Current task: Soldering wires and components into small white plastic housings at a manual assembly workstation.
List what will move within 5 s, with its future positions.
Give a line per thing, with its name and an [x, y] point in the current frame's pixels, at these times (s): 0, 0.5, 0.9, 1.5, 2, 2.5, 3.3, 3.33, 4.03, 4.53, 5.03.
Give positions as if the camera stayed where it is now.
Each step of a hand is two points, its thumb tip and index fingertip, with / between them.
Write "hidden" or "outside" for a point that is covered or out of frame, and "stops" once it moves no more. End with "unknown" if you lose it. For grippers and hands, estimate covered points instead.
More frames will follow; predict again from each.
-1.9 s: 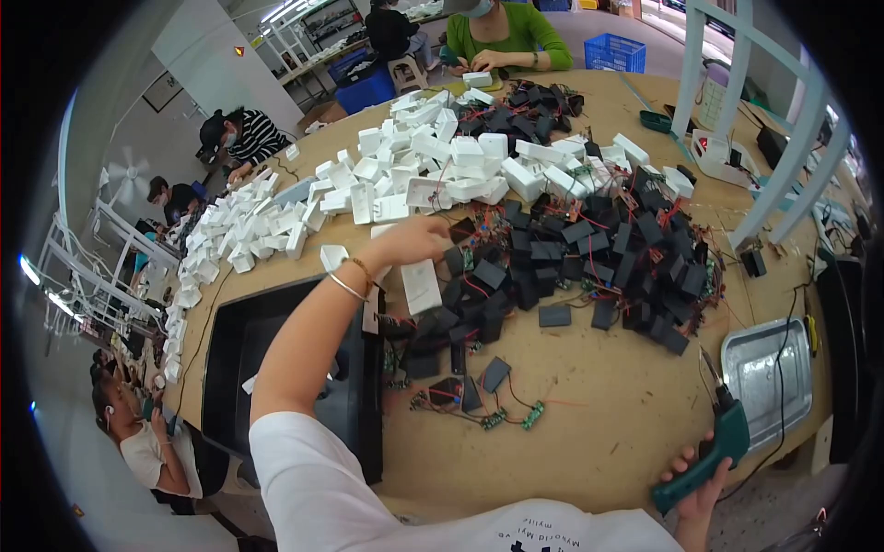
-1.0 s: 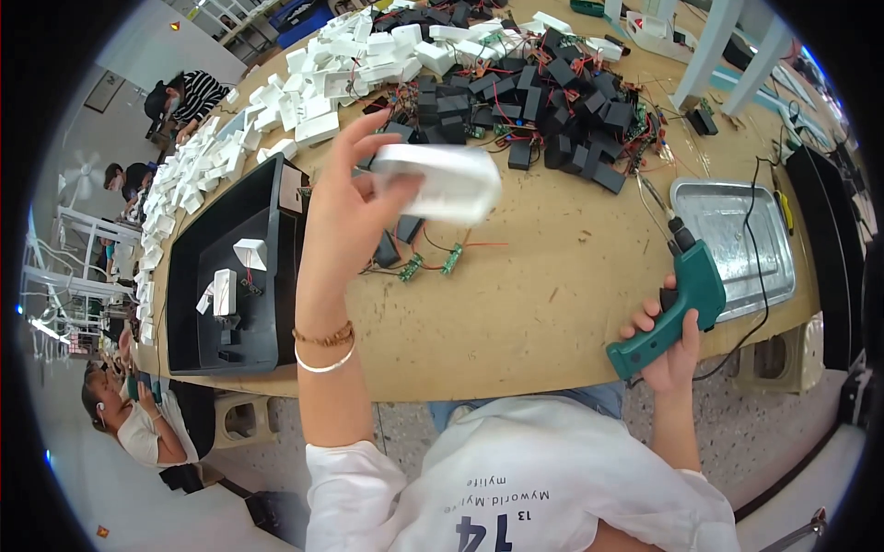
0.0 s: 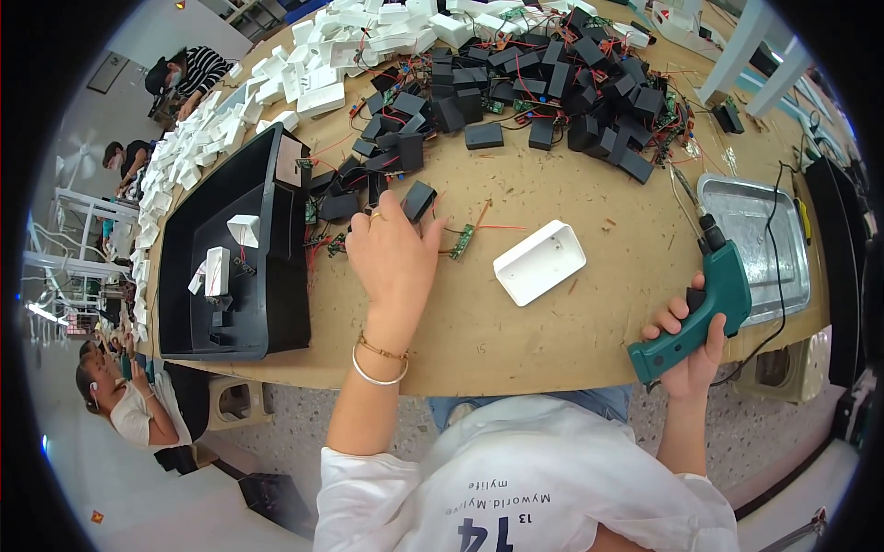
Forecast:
green soldering gun: [724, 287] [725, 288] [728, 290] [730, 319] [685, 340] [675, 345] stops
white plastic housing: [539, 262] [539, 262] [539, 262] [554, 254] stops
black block with wired circuit board: [366, 221] [368, 212] [382, 263] [445, 311] stops
left hand: [428, 218]/[404, 205] [286, 181]/[306, 168] [356, 211]/[381, 204] [548, 268]/[538, 269] [542, 268]/[534, 269] [545, 269]/[538, 267] [547, 268]/[540, 267] stops
right hand: [723, 316]/[698, 275] [723, 316]/[698, 272] [726, 316]/[702, 272] [715, 358]/[692, 299] [668, 378]/[647, 342] [653, 389]/[636, 353] [650, 387]/[638, 343] [649, 387]/[637, 344] [646, 388]/[635, 350] [646, 383]/[638, 355] [644, 384]/[636, 358]

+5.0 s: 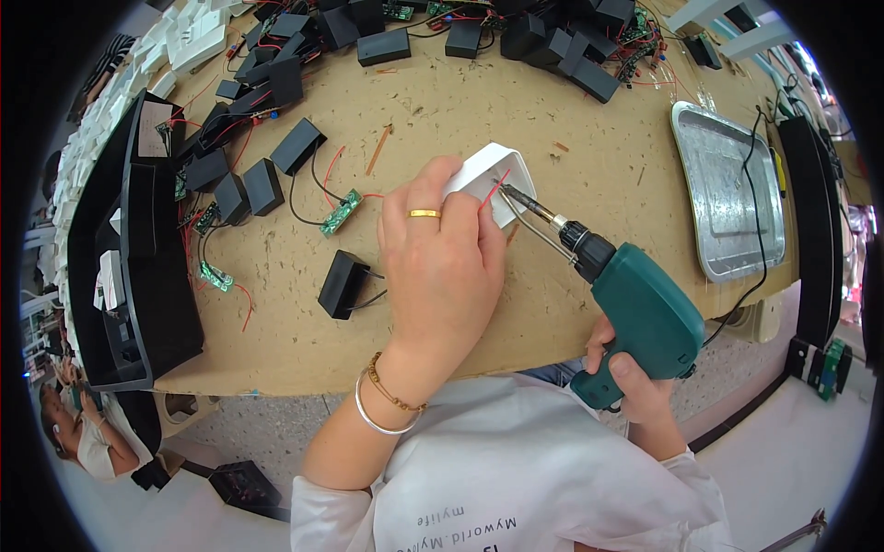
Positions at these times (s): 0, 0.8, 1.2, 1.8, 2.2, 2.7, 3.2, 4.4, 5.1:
green soldering gun: [646, 309] [657, 317] [649, 329] [668, 353] [618, 339] [626, 337] [630, 331] [641, 341] [637, 341]
white plastic housing: [486, 188] [482, 186] [483, 186] [472, 201] [474, 205] [483, 203] [487, 200] stops
left hand: [482, 217]/[469, 210] [478, 213]/[464, 212] [475, 211]/[465, 210] [463, 223]/[454, 225] [464, 223]/[456, 226] [474, 222]/[467, 221] [474, 219]/[469, 222] [478, 219]/[474, 218] [488, 229]/[476, 215]
right hand: [615, 363]/[599, 323] [627, 370]/[603, 317] [621, 381]/[598, 324] [633, 402]/[611, 341] [580, 381]/[591, 368] [591, 377]/[594, 341] [594, 376]/[595, 352] [606, 392]/[593, 334] [601, 394]/[592, 332]

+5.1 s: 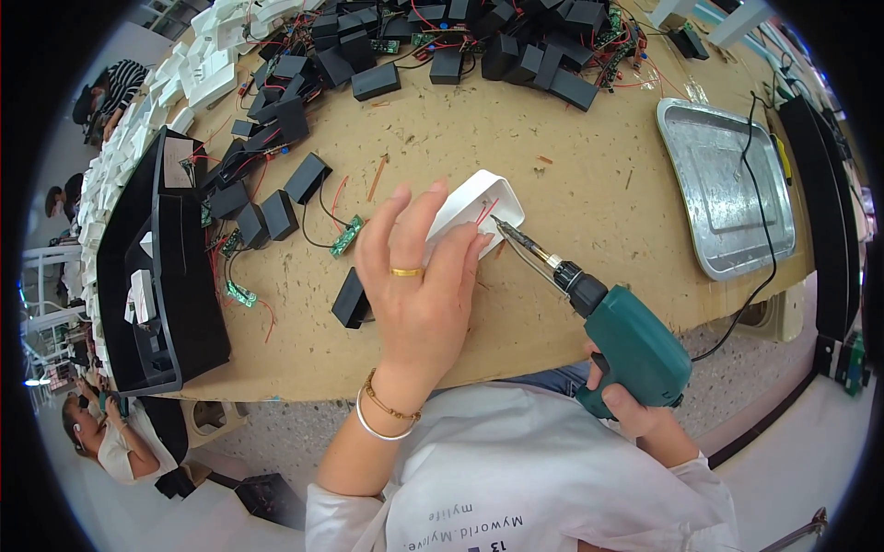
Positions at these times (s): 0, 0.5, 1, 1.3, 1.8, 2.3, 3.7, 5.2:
green soldering gun: [637, 345] [636, 340] [639, 332] [634, 325] [632, 313] [634, 315] [688, 312] [687, 312]
white plastic housing: [475, 214] [474, 215] [477, 213] [478, 213] [482, 213] [480, 212] [464, 221] [125, 308]
left hand: [479, 244]/[465, 232] [472, 239]/[458, 236] [470, 240]/[458, 240] [469, 240]/[458, 240] [472, 240]/[459, 233] [471, 240]/[460, 236] [465, 245]/[449, 243] [176, 212]/[166, 203]
right hand: [600, 398]/[593, 338] [601, 392]/[592, 336] [606, 387]/[595, 327] [601, 380]/[589, 320] [595, 368]/[588, 320] [597, 366]/[590, 324] [669, 369]/[632, 313] [651, 355]/[626, 300]

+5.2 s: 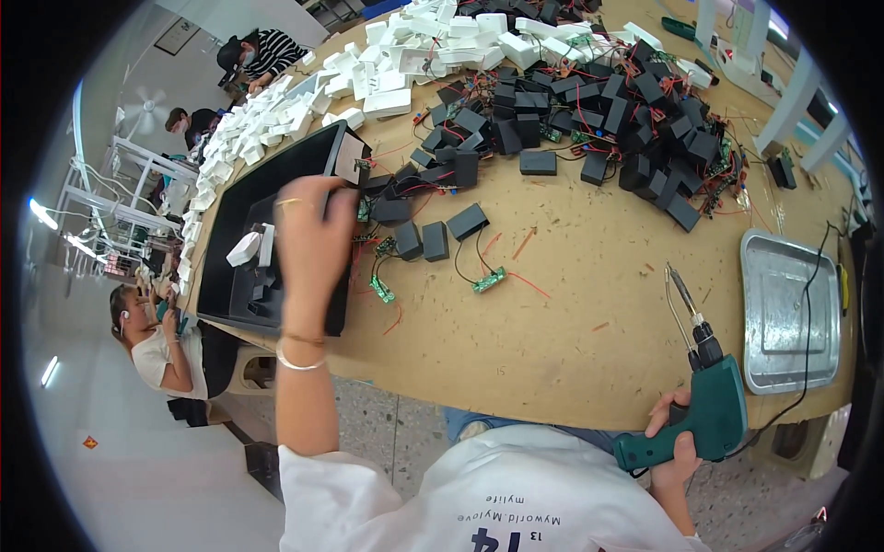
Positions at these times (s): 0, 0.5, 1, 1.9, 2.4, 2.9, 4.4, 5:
green soldering gun: [716, 407] [709, 395] [706, 419] [714, 413] [713, 411] [716, 405] [698, 447] [681, 447]
white plastic housing: [387, 103] [387, 103] [385, 112] [575, 353] [546, 349] [546, 349] [580, 329] [583, 321]
black block with wired circuit board: [467, 222] [499, 235] [523, 268] [523, 268] [544, 259] [471, 295] [470, 345] [469, 345]
left hand: [338, 205]/[331, 194] [514, 284]/[521, 255] [388, 108]/[367, 111] [579, 360]/[564, 325] [573, 252]/[552, 257] [460, 280]/[466, 268] [573, 345]/[567, 339] [571, 339]/[572, 337]
right hand: [679, 434]/[672, 390] [681, 423]/[673, 384] [671, 454]/[679, 402] [688, 449]/[675, 394] [687, 447]/[670, 391] [694, 437]/[676, 387] [666, 487]/[659, 433] [643, 477]/[653, 427]

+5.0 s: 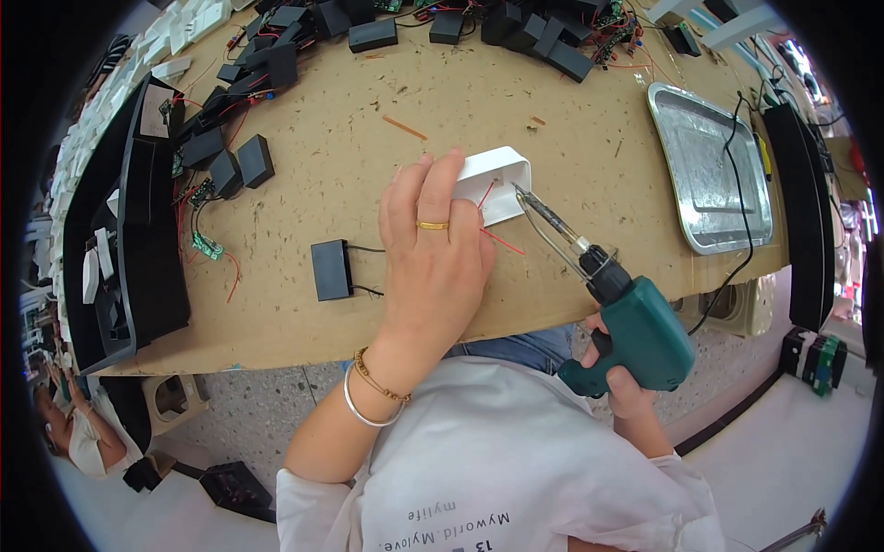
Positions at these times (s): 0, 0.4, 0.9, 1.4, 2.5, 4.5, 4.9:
green soldering gun: [645, 333] [635, 328] stops
right hand: [611, 379]/[599, 315] [597, 373]/[591, 310] [589, 365]/[591, 307] [588, 368]/[591, 308] [588, 364]/[584, 327] [590, 368]/[593, 307] [592, 366]/[590, 316]

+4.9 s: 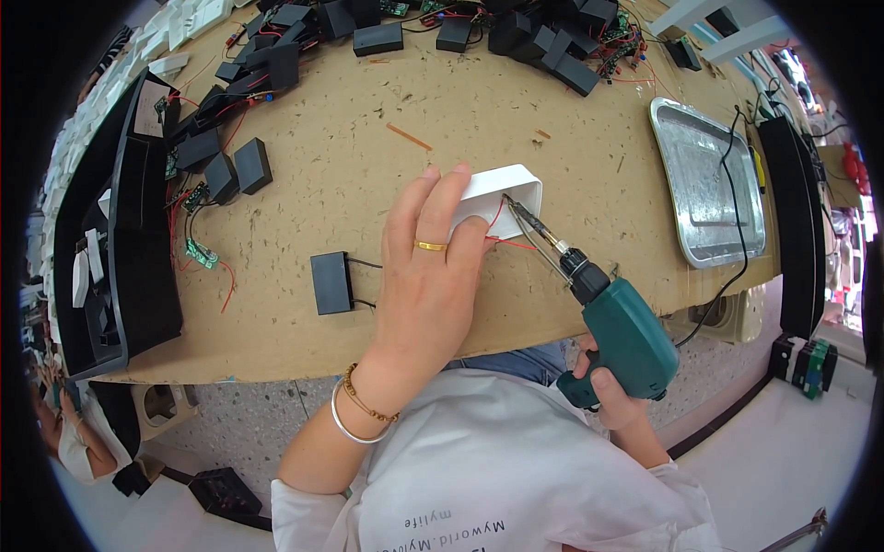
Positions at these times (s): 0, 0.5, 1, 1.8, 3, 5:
green soldering gun: [628, 337] [631, 334] [636, 344] [646, 352] [625, 345] [627, 329]
black block with wired circuit board: [331, 283] [332, 283] [333, 282] [347, 279] [356, 277] [357, 277]
left hand: [478, 245]/[472, 228] [473, 243]/[473, 228] [469, 245]/[471, 228] [488, 256]/[492, 243] [481, 224]/[473, 214] [481, 222]/[476, 211]
right hand: [592, 378]/[589, 328] [595, 378]/[593, 320] [601, 386]/[593, 329] [613, 394]/[597, 328] [587, 385]/[578, 328] [590, 368]/[580, 326]

